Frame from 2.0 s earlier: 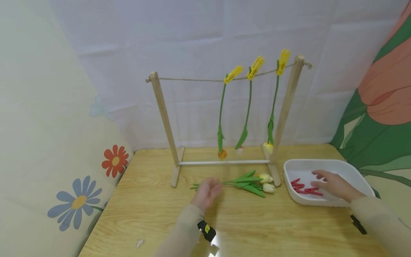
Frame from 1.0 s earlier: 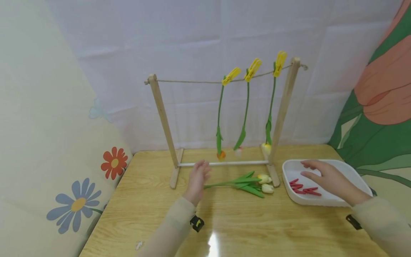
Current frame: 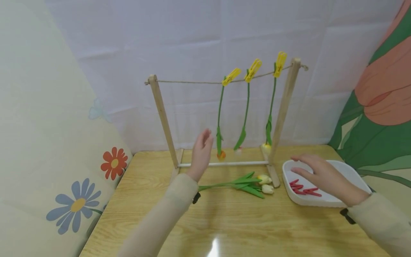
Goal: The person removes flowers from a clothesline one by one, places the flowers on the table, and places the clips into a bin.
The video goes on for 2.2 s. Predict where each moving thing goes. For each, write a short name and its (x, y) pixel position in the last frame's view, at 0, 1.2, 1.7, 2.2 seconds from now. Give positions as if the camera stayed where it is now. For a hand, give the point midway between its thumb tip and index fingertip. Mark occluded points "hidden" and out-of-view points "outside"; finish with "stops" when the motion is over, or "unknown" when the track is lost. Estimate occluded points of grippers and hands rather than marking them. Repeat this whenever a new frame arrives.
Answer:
left hand: (212, 132) (224, 107) (226, 110) (226, 112)
right hand: (294, 164) (282, 165) (275, 158) (263, 133)

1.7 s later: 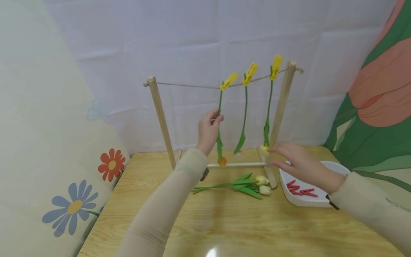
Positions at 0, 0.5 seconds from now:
right hand: (272, 158) (260, 134)

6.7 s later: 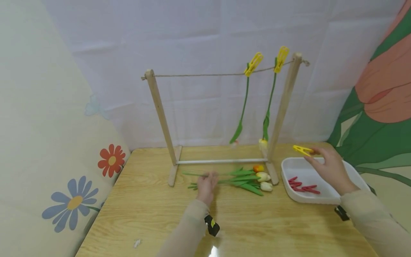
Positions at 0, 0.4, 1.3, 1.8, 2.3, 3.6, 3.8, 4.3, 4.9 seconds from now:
yellow clothespin: (304, 151) (305, 157) (306, 170) (306, 172) hidden (305, 177) stops
left hand: (212, 174) (213, 178) (217, 187) (217, 189) (215, 189) (213, 164) (217, 157) (224, 141) (233, 123)
right hand: (312, 153) (313, 159) (316, 171) (315, 174) unknown

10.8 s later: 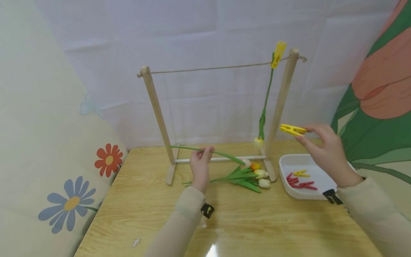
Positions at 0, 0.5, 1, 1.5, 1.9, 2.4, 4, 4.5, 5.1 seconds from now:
pale pink tulip: (214, 152) (214, 159) (217, 166) (216, 170) (220, 176) (221, 178) (224, 177) stops
yellow clothespin: (293, 130) (293, 139) (294, 142) (299, 145) (301, 150) (303, 155) hidden hidden (324, 185)
left hand: (210, 149) (206, 158) (212, 166) (212, 171) (215, 173) (216, 176) (215, 185) stops
right hand: (303, 134) (303, 142) (304, 145) (309, 148) (311, 151) (311, 156) unknown

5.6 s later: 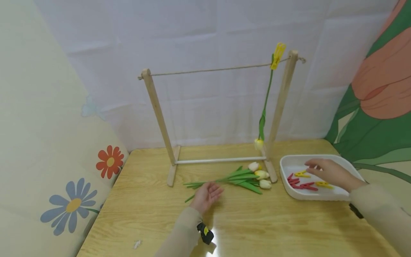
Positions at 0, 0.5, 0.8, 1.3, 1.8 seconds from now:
left hand: (214, 184) (218, 173) (220, 171) (221, 166) (226, 150)
right hand: (310, 171) (308, 160) (302, 153) (293, 140) (293, 108)

